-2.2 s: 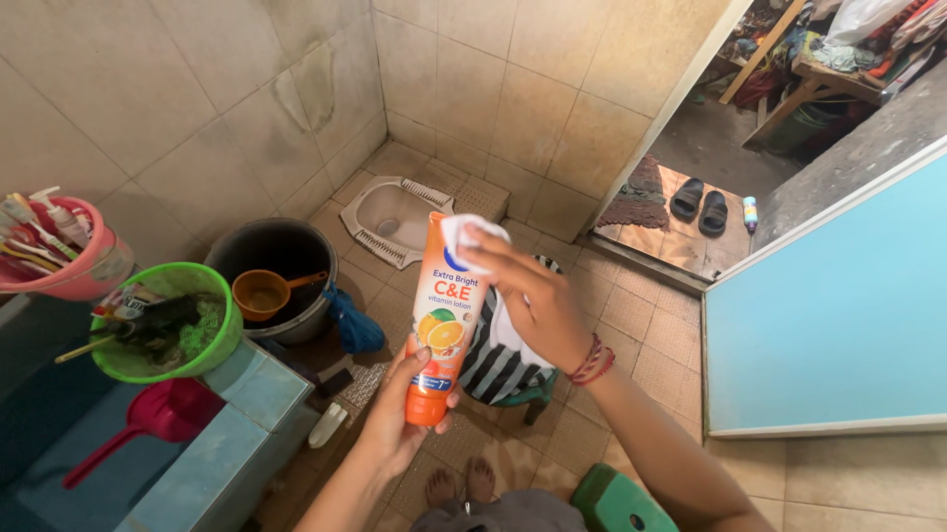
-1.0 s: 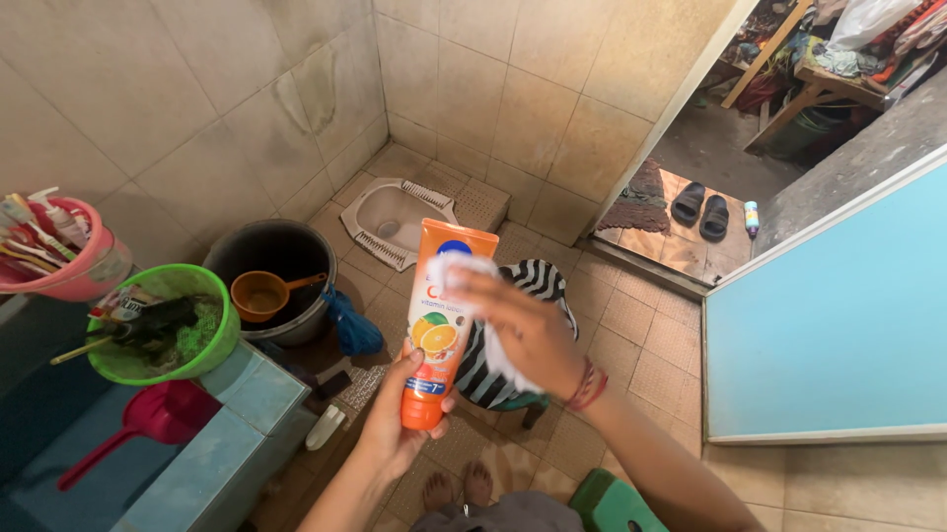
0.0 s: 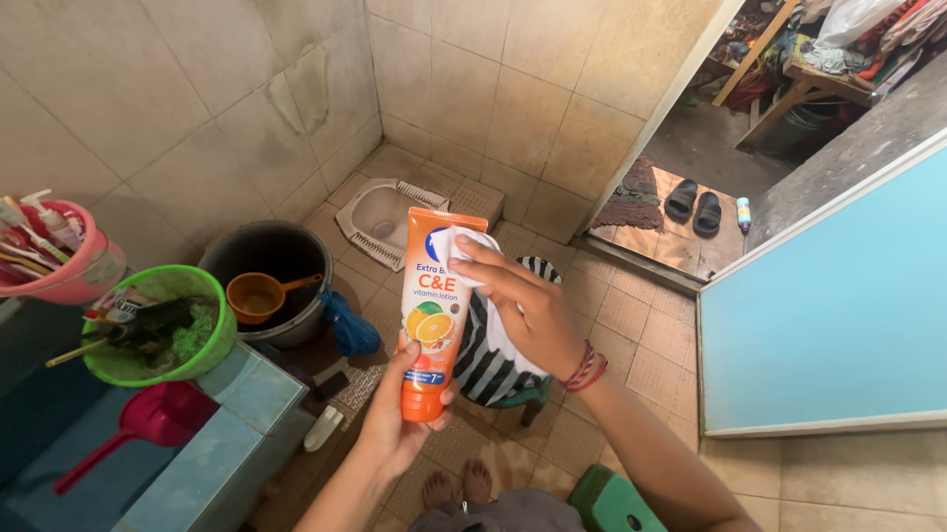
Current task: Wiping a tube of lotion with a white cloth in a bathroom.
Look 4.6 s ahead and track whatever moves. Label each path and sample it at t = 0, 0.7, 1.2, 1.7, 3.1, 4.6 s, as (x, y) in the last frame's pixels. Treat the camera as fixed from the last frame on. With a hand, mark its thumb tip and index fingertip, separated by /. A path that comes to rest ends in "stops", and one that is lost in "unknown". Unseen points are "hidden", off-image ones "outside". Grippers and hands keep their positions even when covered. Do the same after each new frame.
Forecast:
orange Nivea lotion tube: (435, 313) (443, 315) (449, 315) (456, 314) stops
white cloth: (473, 256) (475, 250) (480, 240) (483, 235) (445, 267) (452, 257)
left hand: (412, 343)/(436, 343) (420, 350)/(441, 343) (430, 354)/(446, 340) (439, 352)/(454, 339) (449, 359)/(459, 337) (446, 368)/(443, 312)
right hand: (498, 290)/(456, 263) (507, 290)/(464, 270) (505, 284)/(460, 248) (507, 281)/(472, 239) (481, 306)/(433, 279) (484, 290)/(438, 276)

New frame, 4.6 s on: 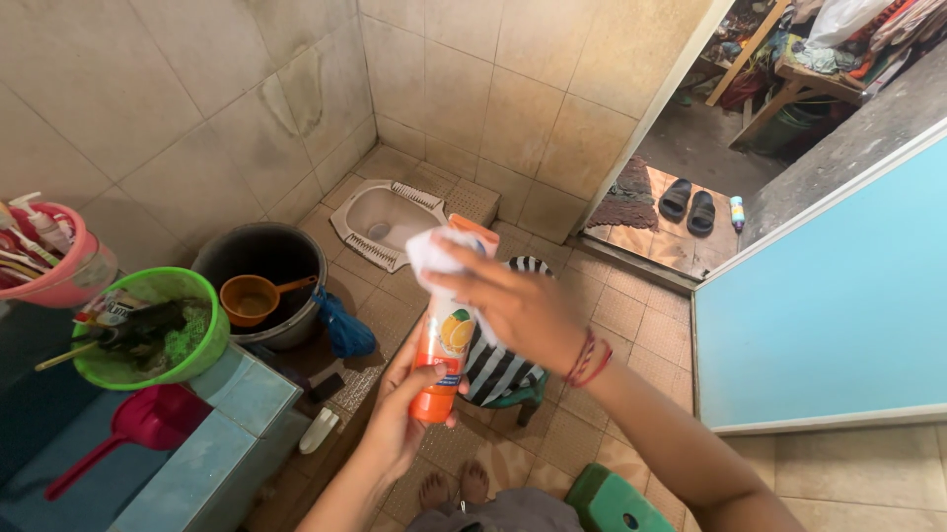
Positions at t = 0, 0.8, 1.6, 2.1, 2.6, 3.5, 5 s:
white cloth: (441, 259) (433, 273) (458, 243) (459, 243) (456, 245) (429, 289) (429, 333)
left hand: (438, 370)/(435, 314) (414, 342)/(449, 336) (417, 345)/(451, 353) (416, 346)/(453, 355) (419, 344)/(456, 353) (424, 353)/(440, 321) (388, 339)/(447, 343)
right hand: (474, 291)/(427, 278) (480, 298)/(429, 294) (489, 279)/(443, 250) (497, 282)/(445, 250) (494, 277)/(445, 251) (477, 315)/(422, 305) (470, 365)/(423, 352)

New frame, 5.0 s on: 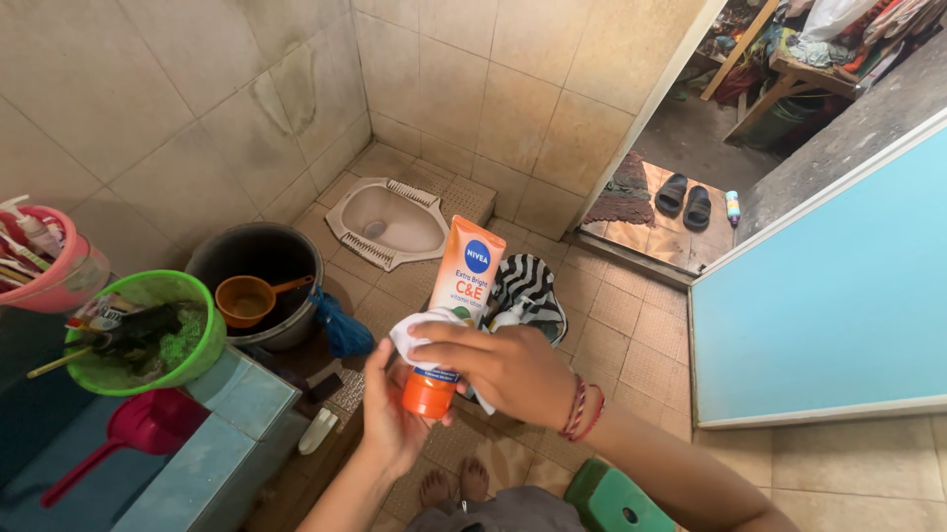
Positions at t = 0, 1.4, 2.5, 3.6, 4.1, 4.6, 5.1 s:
white cloth: (426, 334) (427, 324) (430, 321) (428, 322) (427, 323) (442, 276) (422, 316)
left hand: (385, 341)/(445, 343) (390, 344)/(444, 336) (423, 376)/(448, 320) (425, 380)/(448, 327) (422, 370)/(447, 327) (428, 386)/(451, 317) (418, 357)/(442, 333)
right hand: (468, 365)/(420, 353) (483, 343)/(426, 341) (487, 342)/(444, 335) (479, 349)/(440, 339) (482, 347)/(433, 338) (496, 307)/(444, 293) (477, 337)/(421, 330)

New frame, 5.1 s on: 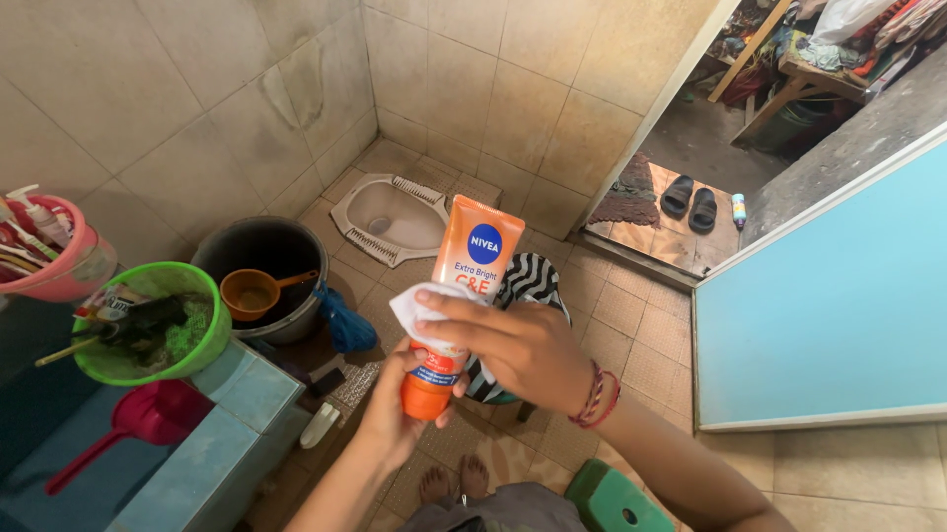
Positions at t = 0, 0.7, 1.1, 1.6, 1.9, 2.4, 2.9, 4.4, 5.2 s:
white cloth: (426, 310) (433, 309) (431, 319) (427, 314) (439, 273) (430, 292) (428, 314) (456, 240) (428, 271)
left hand: (421, 351)/(445, 328) (423, 370)/(454, 326) (417, 355)/(452, 335) (417, 365)/(448, 327) (419, 352)/(449, 313) (413, 340)/(445, 333) (407, 345)/(446, 349) (401, 340)/(454, 337) (405, 339)/(442, 343)
right hand: (480, 333)/(425, 325) (480, 339)/(432, 325) (482, 347)/(431, 335) (483, 338)/(426, 328) (490, 305)/(437, 287) (484, 319)/(428, 308) (473, 345)/(424, 333) (497, 275)/(448, 248) (476, 305)/(419, 290)

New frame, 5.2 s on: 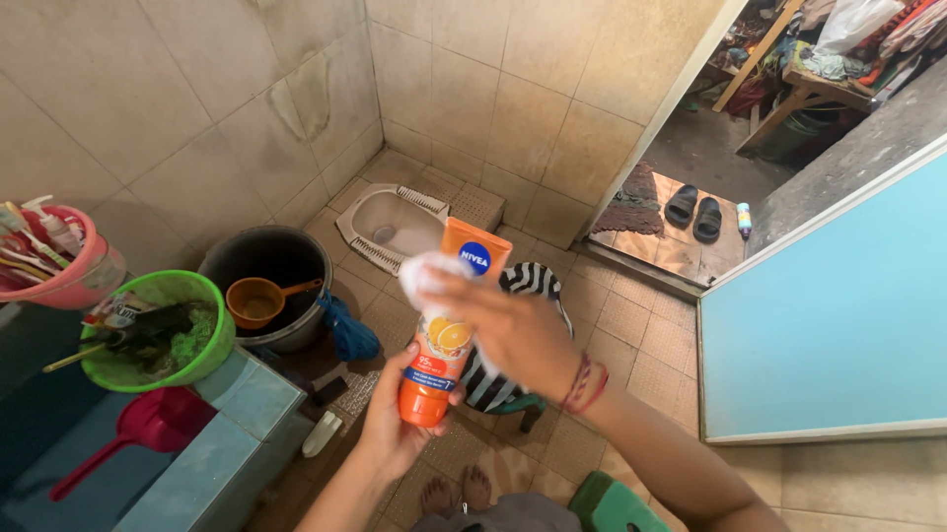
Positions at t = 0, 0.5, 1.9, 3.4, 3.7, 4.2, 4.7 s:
orange Nivea lotion tube: (448, 322) (445, 328) (428, 321) outside outside outside outside
white cloth: (434, 279) (437, 259) (418, 281) outside outside outside outside
left hand: (411, 346)/(448, 351) (411, 352)/(445, 355) (391, 348)/(433, 354) outside outside outside outside
right hand: (480, 313)/(425, 297) (485, 295)/(430, 272) (467, 313)/(413, 297) outside outside outside outside

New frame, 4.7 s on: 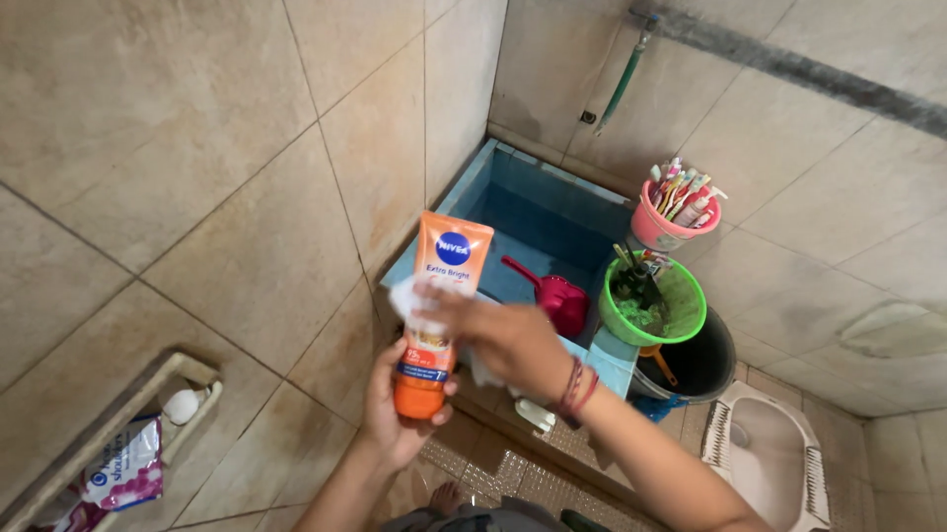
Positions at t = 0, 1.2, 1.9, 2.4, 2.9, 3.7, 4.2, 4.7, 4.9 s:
orange Nivea lotion tube: (435, 313) (464, 311) (474, 309) (472, 315) (485, 319) (473, 309) (476, 312) (476, 321) (480, 319)
white cloth: (420, 303) (506, 252) (512, 252) (492, 243) (498, 235) (450, 290) (449, 308) (482, 260) (453, 305)
left hand: (398, 343)/(437, 344) (424, 326)/(471, 323) (435, 324)/(482, 323) (434, 329)/(469, 337) (440, 338)/(478, 349) (423, 343)/(459, 337) (425, 341)/(467, 347) stops
right hand: (469, 342)/(416, 318) (541, 299)/(501, 259) (538, 301)/(499, 256) (495, 286)/(478, 248) (503, 273)/(487, 240) (478, 333)/(443, 303) (493, 345)/(445, 319) (495, 309)/(471, 273) (478, 345)/(448, 317)

